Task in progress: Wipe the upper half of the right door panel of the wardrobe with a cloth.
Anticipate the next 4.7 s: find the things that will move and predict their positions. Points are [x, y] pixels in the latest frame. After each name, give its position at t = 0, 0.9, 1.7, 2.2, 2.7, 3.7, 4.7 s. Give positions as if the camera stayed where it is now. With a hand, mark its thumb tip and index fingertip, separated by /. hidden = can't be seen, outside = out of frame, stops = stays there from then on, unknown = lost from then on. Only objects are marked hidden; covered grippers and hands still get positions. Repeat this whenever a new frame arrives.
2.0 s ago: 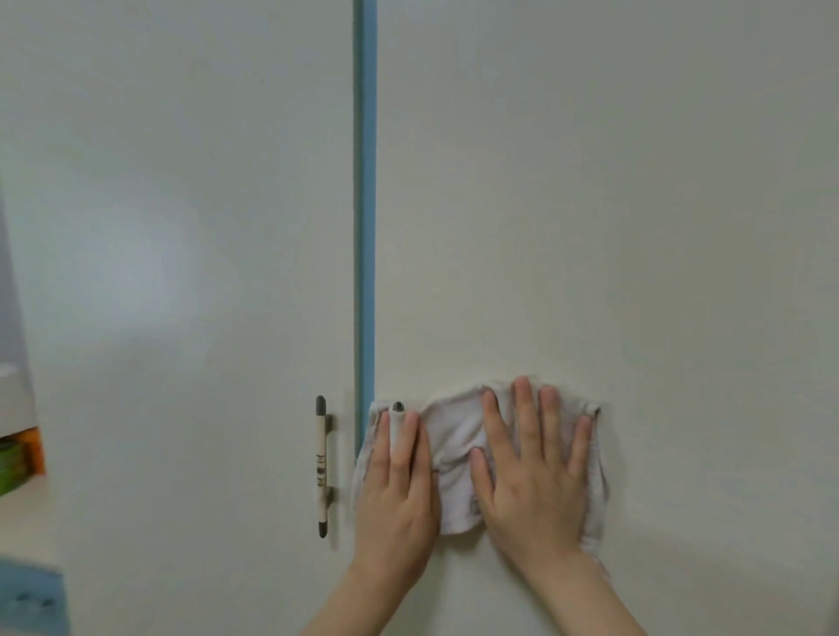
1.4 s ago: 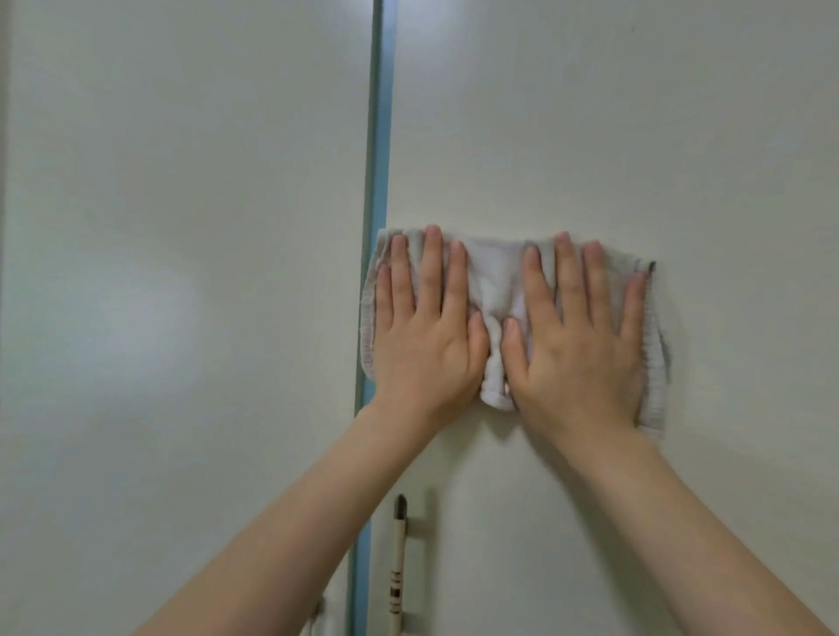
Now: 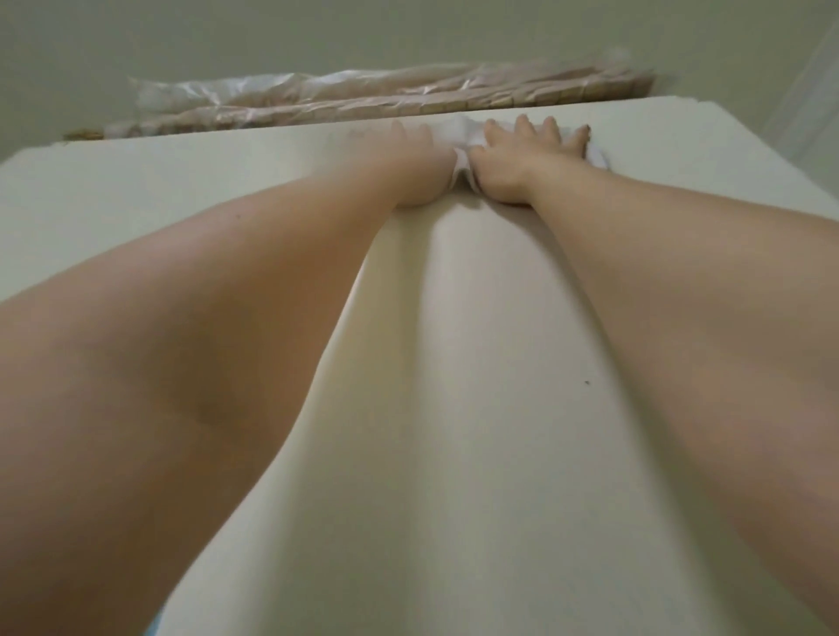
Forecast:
light gray cleaning cloth: [464, 147] [447, 279] [544, 174] [631, 142] [658, 165] outside [445, 261]
left hand: [440, 149]/[418, 126] [431, 272]/[423, 215] [525, 181]/[493, 154] [643, 139]/[611, 114] [658, 176]/[620, 142] outside [423, 273]/[411, 218]
right hand: [474, 150]/[492, 123] [455, 271]/[451, 221] [562, 171]/[554, 140] [649, 138]/[647, 112] [697, 166]/[679, 135] outside [463, 259]/[471, 208]

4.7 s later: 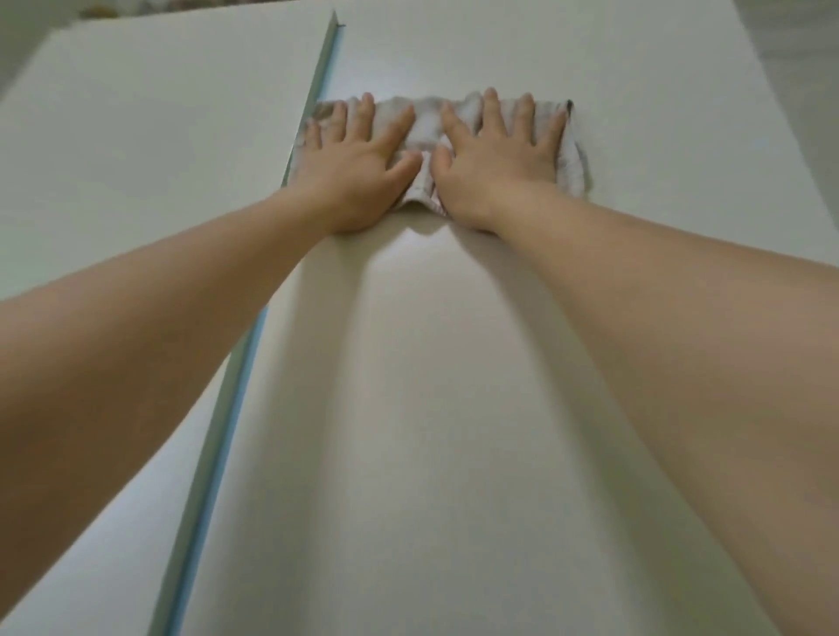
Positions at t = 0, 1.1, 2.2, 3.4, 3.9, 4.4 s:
light gray cleaning cloth: [430, 144] [387, 450] [676, 255] outside [522, 622] outside
left hand: [411, 155]/[404, 105] [362, 470]/[344, 371] [680, 262]/[639, 192] outside/[726, 609] outside/[459, 494] outside/[284, 545]
right hand: [442, 142]/[453, 95] [402, 457]/[401, 370] [694, 250]/[698, 190] outside/[794, 603] outside/[555, 505] outside/[350, 597]

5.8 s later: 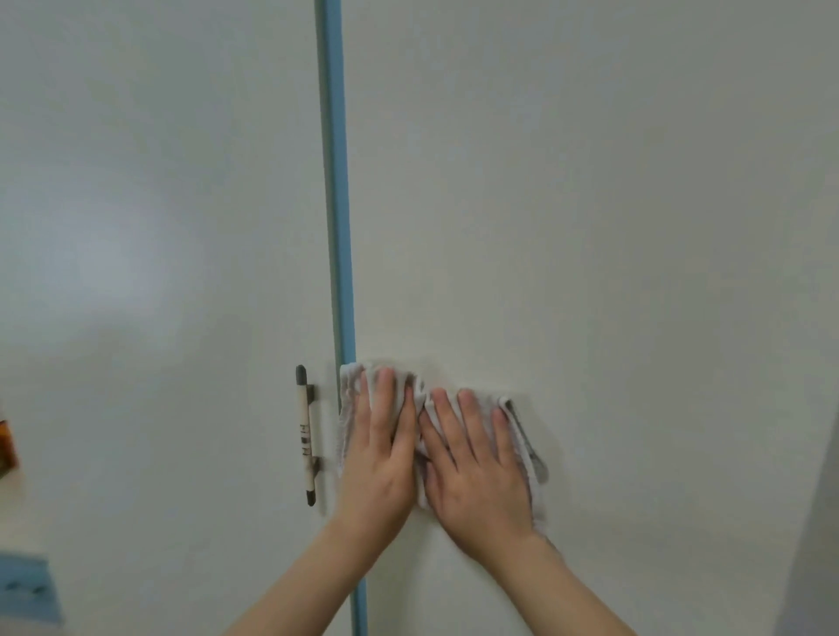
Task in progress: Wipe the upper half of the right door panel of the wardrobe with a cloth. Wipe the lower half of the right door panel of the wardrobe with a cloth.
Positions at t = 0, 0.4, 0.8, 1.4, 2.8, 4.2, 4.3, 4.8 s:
light gray cleaning cloth: [425, 439] [435, 498] [519, 418] [669, 414] [796, 247] [707, 588] [669, 547] [494, 499]
left hand: [415, 422]/[403, 377] [421, 499]/[419, 437] [510, 417]/[484, 351] [671, 411]/[663, 352] [812, 250]/[786, 186] [683, 594]/[705, 536] [649, 559]/[664, 497] [478, 505]/[468, 442]
right hand: [426, 453]/[427, 399] [443, 523]/[442, 460] [531, 413]/[537, 353] [671, 410]/[697, 352] [824, 244]/outside [711, 576]/[736, 533] [665, 542]/[691, 487] [493, 490]/[509, 430]

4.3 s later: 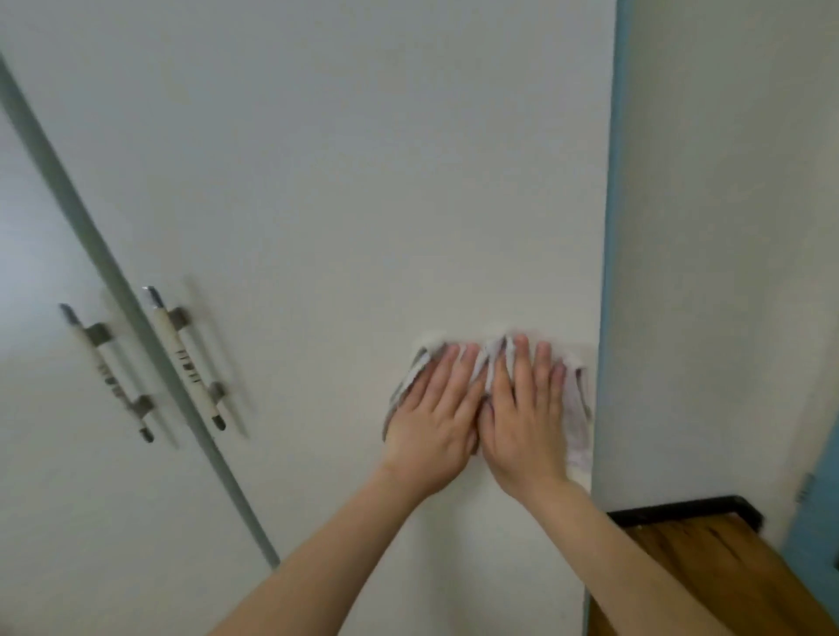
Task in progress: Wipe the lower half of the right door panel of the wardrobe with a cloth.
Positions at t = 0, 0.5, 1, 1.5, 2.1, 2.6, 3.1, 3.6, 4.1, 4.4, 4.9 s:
light gray cleaning cloth: [488, 393] [315, 391] [311, 427] [322, 500] [255, 428] [264, 457] [296, 513] [344, 592] [364, 604] [382, 471] [423, 481]
left hand: [474, 409]/[480, 351] [309, 400]/[277, 344] [312, 434]/[292, 390] [316, 513]/[314, 470] [256, 443]/[206, 414] [268, 450]/[222, 431] [287, 505]/[257, 481] [330, 589]/[305, 570] [363, 609]/[328, 586] [376, 486]/[341, 451] [417, 497]/[401, 459]
right hand: [486, 390]/[503, 337] [317, 383]/[313, 322] [316, 424]/[317, 381] [341, 493]/[323, 462] [246, 428]/[234, 377] [261, 460]/[235, 421] [285, 511]/[263, 478] [338, 599]/[321, 574] [367, 597]/[348, 572] [382, 473]/[377, 432] [423, 484]/[420, 447]

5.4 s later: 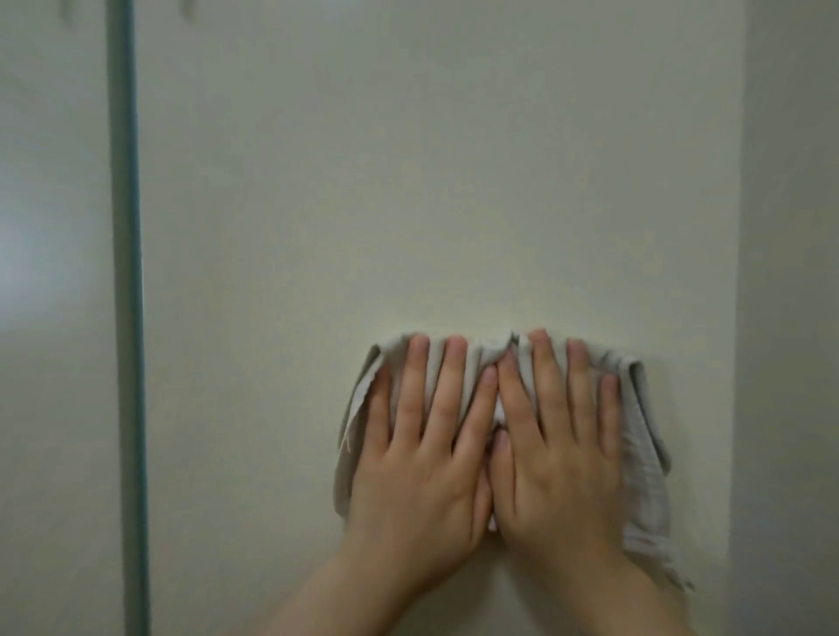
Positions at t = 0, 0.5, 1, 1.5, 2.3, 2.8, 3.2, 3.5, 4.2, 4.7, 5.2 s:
light gray cleaning cloth: [501, 435] [512, 558] [564, 302] [622, 79] [640, 401] [645, 606] outside outside [438, 574] [298, 566] outside
left hand: [484, 431]/[479, 356] [484, 562]/[471, 479] [559, 313]/[541, 233] [644, 93]/[637, 2] [691, 412]/[677, 338] [668, 626]/[680, 550] outside outside [431, 575]/[429, 501] [292, 562]/[267, 492] outside
right hand: [503, 419]/[512, 344] [511, 549]/[531, 464] [574, 278]/[581, 204] [671, 54]/[678, 7] [709, 401]/[722, 349] [703, 616]/[739, 569] outside outside [447, 547]/[460, 474] [304, 554]/[305, 477] outside

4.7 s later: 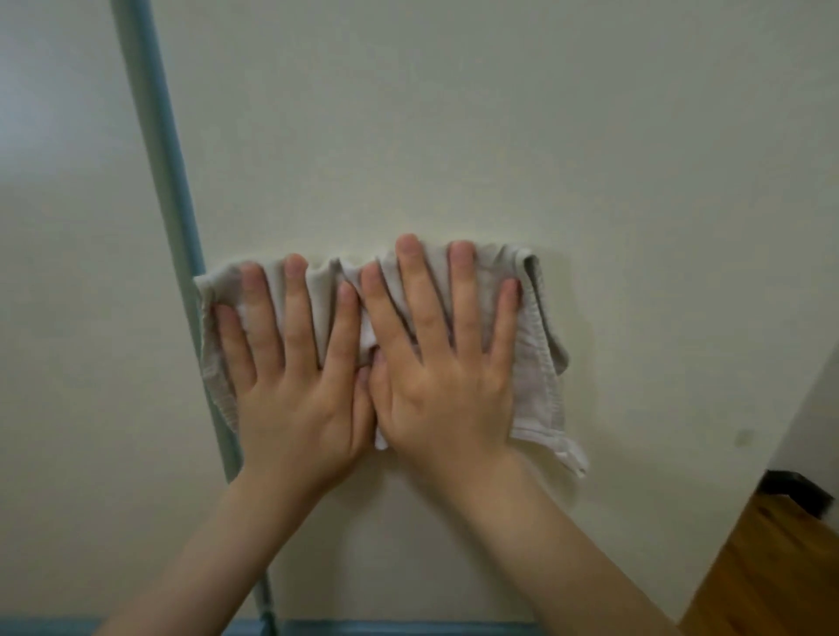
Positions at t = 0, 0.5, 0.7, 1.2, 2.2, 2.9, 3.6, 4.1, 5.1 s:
light gray cleaning cloth: [374, 344] [355, 482] [351, 515] [357, 589] [437, 610] [539, 464] [507, 617] [600, 549] [626, 556]
left hand: [365, 343]/[335, 270] [348, 486]/[318, 427] [344, 516]/[308, 460] [352, 602]/[315, 555] [425, 630]/[389, 573] [523, 462]/[512, 406] outside/[506, 571] [576, 557]/[596, 500] [648, 605]/[677, 559]
right hand: [380, 333]/[378, 256] [362, 482]/[345, 432] [361, 517]/[337, 471] [376, 596]/[328, 557] [464, 616]/[414, 576] [537, 453]/[574, 398] [504, 615]/[510, 566] [597, 539]/[619, 488] [620, 573]/[675, 567]

